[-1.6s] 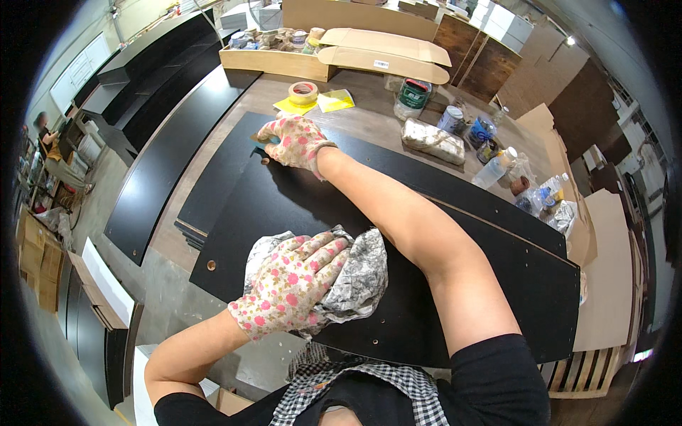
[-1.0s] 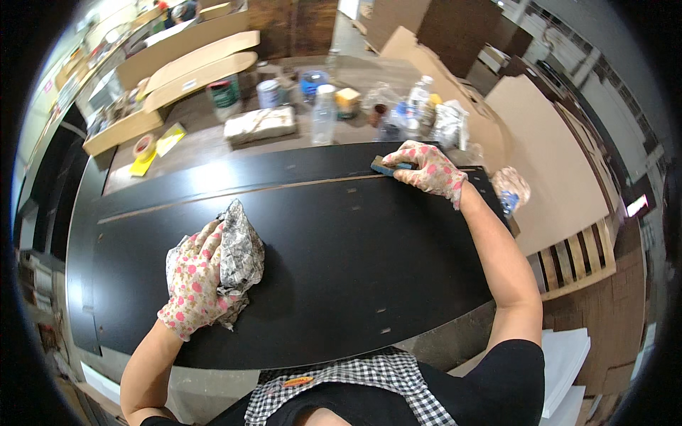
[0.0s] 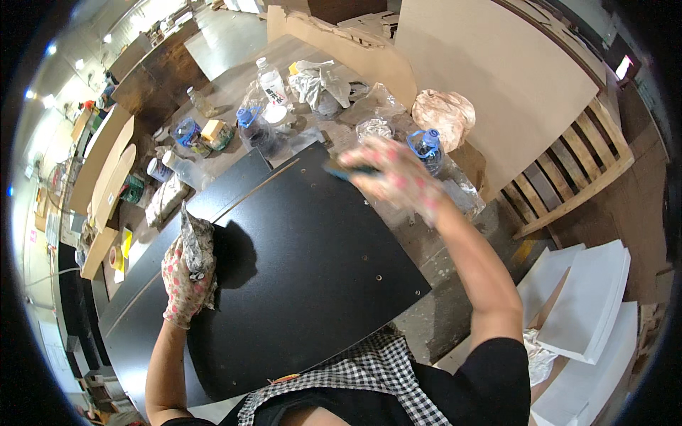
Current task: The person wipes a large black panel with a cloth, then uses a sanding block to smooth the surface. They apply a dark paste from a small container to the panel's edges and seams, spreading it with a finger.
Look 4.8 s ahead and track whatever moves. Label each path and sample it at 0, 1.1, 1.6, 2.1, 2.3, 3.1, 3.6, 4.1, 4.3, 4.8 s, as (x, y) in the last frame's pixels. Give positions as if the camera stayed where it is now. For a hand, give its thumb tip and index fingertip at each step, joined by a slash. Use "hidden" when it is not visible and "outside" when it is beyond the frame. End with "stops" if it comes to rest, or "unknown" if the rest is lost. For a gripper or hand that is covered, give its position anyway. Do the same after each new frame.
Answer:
stained grey cloth: (197, 247) (213, 195) (225, 182) (138, 280) (117, 340) (196, 333) (214, 323) (238, 309) (262, 296) (136, 281)
blue sanding block: (346, 169) (435, 245) (330, 306) (210, 329) (163, 336) (174, 324) (208, 302) (285, 267) (274, 265) (428, 143)
left hand: (207, 258)/(191, 230) (218, 212)/(203, 193) (225, 210)/(209, 174) (143, 305)/(132, 285) (124, 347)/(118, 338) (202, 340)/(202, 335) (220, 330)/(218, 318) (246, 319)/(240, 302) (268, 309)/(261, 289) (163, 294)/(142, 279)
right hand: (356, 182)/(347, 160) (430, 273)/(435, 245) (367, 313)/(350, 293) (231, 352)/(205, 338) (180, 349)/(161, 341) (189, 337)/(171, 331) (219, 319)/(207, 310) (284, 277)/(274, 264) (299, 275)/(283, 258) (436, 165)/(438, 143)

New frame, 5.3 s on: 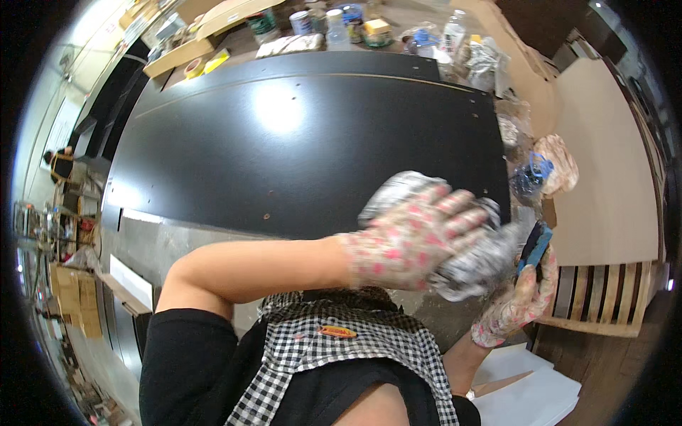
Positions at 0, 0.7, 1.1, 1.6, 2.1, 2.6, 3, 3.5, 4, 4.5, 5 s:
stained grey cloth: (464, 250) (241, 139) (139, 115) (423, 105) (449, 91) (399, 188) (318, 163) (485, 230) (427, 184) (380, 125) (386, 117)
blue sanding block: (535, 247) (530, 172) (542, 199) (527, 178) (576, 194) (529, 184) (512, 157) (524, 126) (511, 130) stops
left hand: (423, 278)/(471, 222) (221, 173)/(217, 126) (149, 118)/(141, 114) (402, 144)/(425, 89) (453, 132)/(462, 87) (383, 236)/(412, 164) (318, 195)/(319, 141) (456, 271)/(492, 215) (433, 210)/(419, 170) (395, 154)/(377, 111) (397, 144)/(384, 107)
right hand: (532, 278)/(545, 245) (546, 198)/(551, 187) (551, 210)/(553, 200) (532, 198)/(544, 181) (577, 215)/(586, 198) (526, 202)/(540, 182) (510, 177)/(522, 159) (527, 134)/(529, 126) (494, 94)/(491, 84) (403, 34)/(401, 21) (402, 36)/(394, 33)

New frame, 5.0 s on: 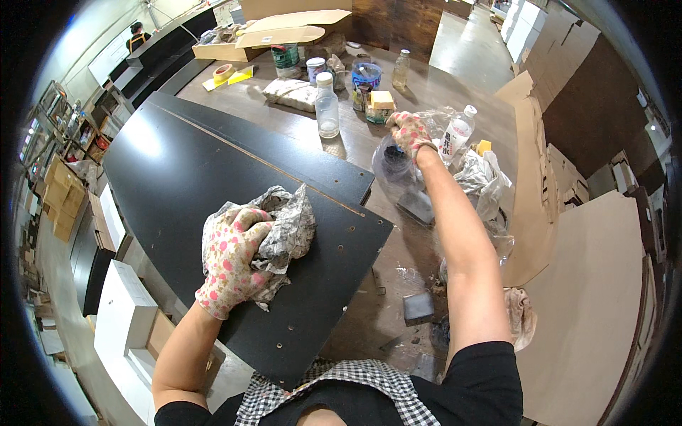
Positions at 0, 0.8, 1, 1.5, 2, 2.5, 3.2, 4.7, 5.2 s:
stained grey cloth: (277, 234) (284, 240) (279, 238) (278, 235) (246, 249) stops
large clear plastic bottle with blue handle: (396, 165) (423, 240) stops
small cup of black paste: (395, 162) (393, 160) (390, 160) (408, 139) (260, 330) (225, 312) (239, 326) (219, 355) (316, 397)
thin metal scraper blade: (390, 345) hidden hidden hidden hidden hidden hidden (519, 339) (478, 258)
left hand: (273, 264)/(272, 228) (281, 274)/(278, 234) (274, 270)/(272, 232) (274, 278)/(270, 221) (301, 370)/(236, 256) (242, 355)/(209, 264) (260, 365)/(222, 278) (245, 366)/(197, 299) outside/(314, 347)
right hand: (393, 128)/(388, 122) (393, 155)/(395, 146) (398, 162)/(396, 159) (421, 145)/(422, 138) (303, 362)/(277, 356) (395, 334)/(402, 323) (404, 334)/(412, 328) (485, 325)/(490, 317) (467, 260)/(475, 248)

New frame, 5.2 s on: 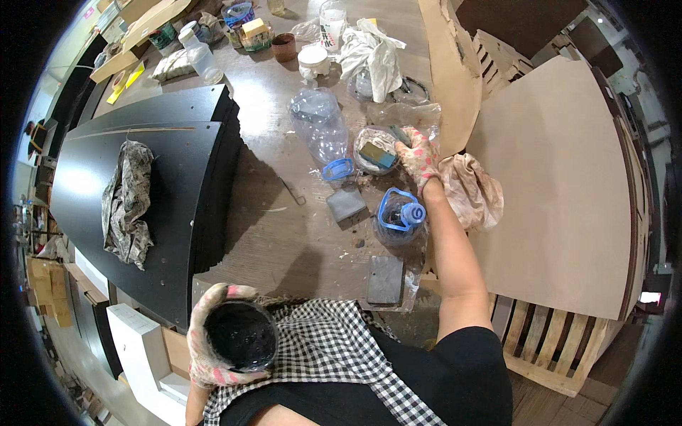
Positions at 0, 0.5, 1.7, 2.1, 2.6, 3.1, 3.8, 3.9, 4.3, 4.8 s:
small cup of black paste: (241, 335) (266, 307) (263, 323) (263, 324) (262, 324) (263, 322) (264, 321) (265, 321) (262, 318) (263, 311)
thin metal scraper blade: (401, 135) (412, 132) (256, 324) (257, 318) (257, 321) (258, 319) (259, 317) (260, 320) (257, 317) (256, 295)
left hand: (270, 378)/(213, 277) (295, 353)/(246, 255) (289, 351)/(246, 297) (284, 349)/(248, 295) (284, 349)/(247, 295) (284, 348)/(249, 294) (285, 346)/(251, 293) (285, 347)/(251, 292) (282, 344)/(246, 292) (284, 336)/(244, 285)
right hand: (395, 144)/(402, 130) (404, 133)/(411, 124) (274, 320)/(255, 314) (275, 314)/(260, 311) (274, 316)/(261, 312) (273, 315)/(262, 310) (272, 311)/(259, 306) (273, 315)/(262, 311) (267, 312)/(254, 307) (272, 290)/(253, 279)

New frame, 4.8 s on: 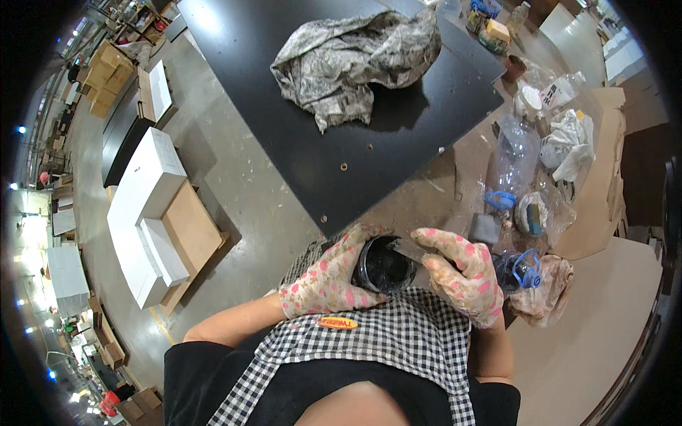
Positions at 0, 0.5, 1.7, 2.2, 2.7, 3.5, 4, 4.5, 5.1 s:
small cup of black paste: (385, 264) (390, 263) (393, 258) (390, 258) (349, 255) (367, 259) (369, 262) (370, 260) (390, 252)
thin metal scraper blade: (408, 250) (453, 178) (440, 167) (442, 166) (448, 163) (413, 158) (423, 164) (469, 133) (464, 131)
left hand: (384, 300)/(386, 228) (386, 304)/(401, 216) (389, 303)/(400, 210) (384, 299)/(396, 206) (352, 297)/(353, 204) (369, 303)/(372, 212) (368, 305)/(375, 216) (368, 303)/(378, 215) (388, 296)/(400, 207)
right hand: (429, 258)/(419, 235) (461, 210)/(467, 176) (461, 211)/(452, 170) (464, 200)/(454, 171) (465, 194)/(461, 161) (436, 195)/(423, 157) (446, 196)/(433, 158) (482, 168)/(485, 134) (472, 172)/(471, 136)

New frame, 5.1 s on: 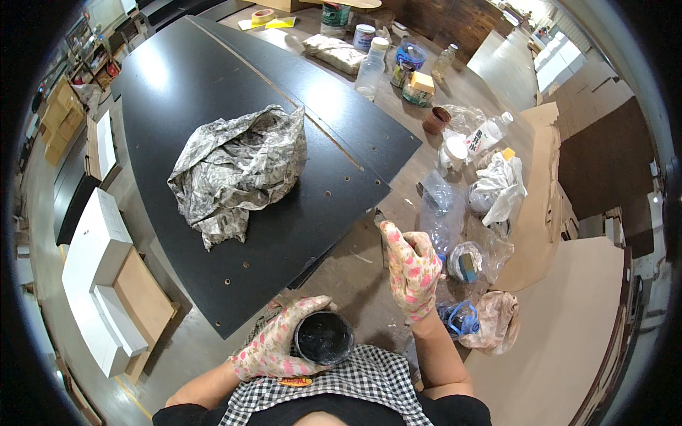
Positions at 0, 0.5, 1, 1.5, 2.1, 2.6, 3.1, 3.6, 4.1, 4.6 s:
right hand: (391, 254)/(385, 226) (385, 249)/(378, 230) (397, 257)/(380, 230) (410, 260)/(387, 230) (420, 251)/(393, 220) (404, 257)/(387, 222) (391, 258)/(379, 228) (392, 245)/(383, 215) (397, 247)/(389, 217) (394, 257)/(385, 226)

